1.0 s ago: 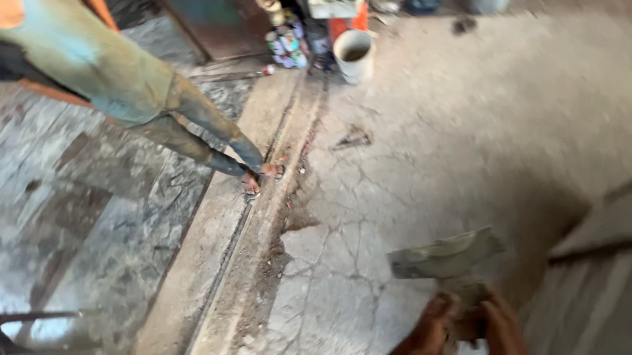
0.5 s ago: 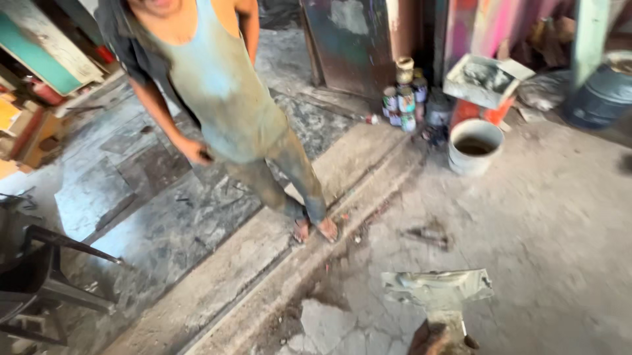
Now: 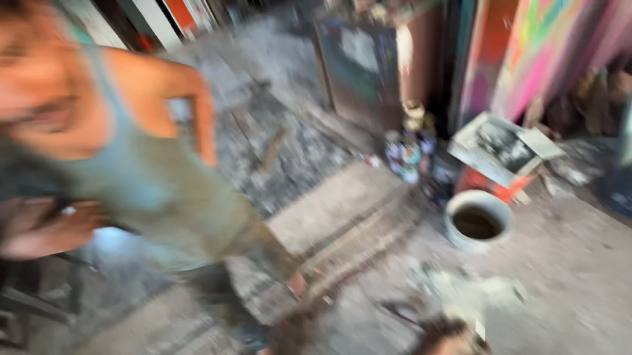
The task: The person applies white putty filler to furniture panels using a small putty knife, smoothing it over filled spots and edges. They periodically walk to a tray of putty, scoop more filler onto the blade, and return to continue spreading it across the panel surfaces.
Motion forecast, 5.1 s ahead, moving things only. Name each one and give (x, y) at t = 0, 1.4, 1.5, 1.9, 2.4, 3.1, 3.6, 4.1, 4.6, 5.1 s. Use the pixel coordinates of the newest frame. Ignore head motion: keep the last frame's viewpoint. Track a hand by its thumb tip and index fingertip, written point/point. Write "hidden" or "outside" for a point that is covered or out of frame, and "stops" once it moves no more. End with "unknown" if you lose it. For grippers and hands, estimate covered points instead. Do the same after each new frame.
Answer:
wide putty knife with handle: (466, 296) (501, 147) (501, 147) (497, 153) (491, 155) (498, 160) (519, 166) (516, 169) (530, 170) (501, 163)
flat rectangular metal scraper: (540, 144) (539, 137) (542, 132) (513, 124) (516, 131) (537, 151) (577, 165) (556, 174) (534, 160) (536, 148)
left hand: (480, 328)/(488, 329) (509, 150)/(509, 155) (508, 150)/(508, 155) (506, 158)/(507, 163) (504, 162)/(502, 163) (505, 163)/(505, 169) (516, 168)/(511, 165) (508, 178)/(501, 164) (511, 177)/(514, 162) (499, 164)/(503, 176)
right hand: (573, 339)/(511, 310) (534, 149)/(545, 142) (540, 145)/(546, 141) (524, 146)/(516, 136) (521, 151)/(519, 140) (540, 149)/(551, 160) (576, 170)/(579, 176) (570, 181)/(554, 178) (543, 156)/(540, 154) (515, 154)/(515, 157)

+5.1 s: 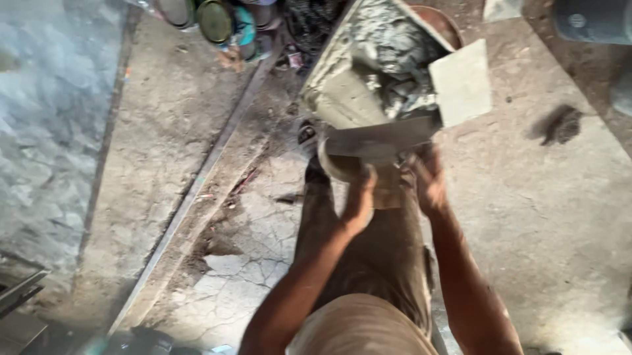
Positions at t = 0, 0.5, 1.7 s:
wide putty knife with handle: (383, 147) (383, 115) (356, 80)
left hand: (377, 156)/(383, 165) (286, 113)/(321, 113) (270, 97)/(294, 92)
right hand: (408, 141)/(410, 132) (370, 132)/(373, 98) (328, 99)/(349, 64)

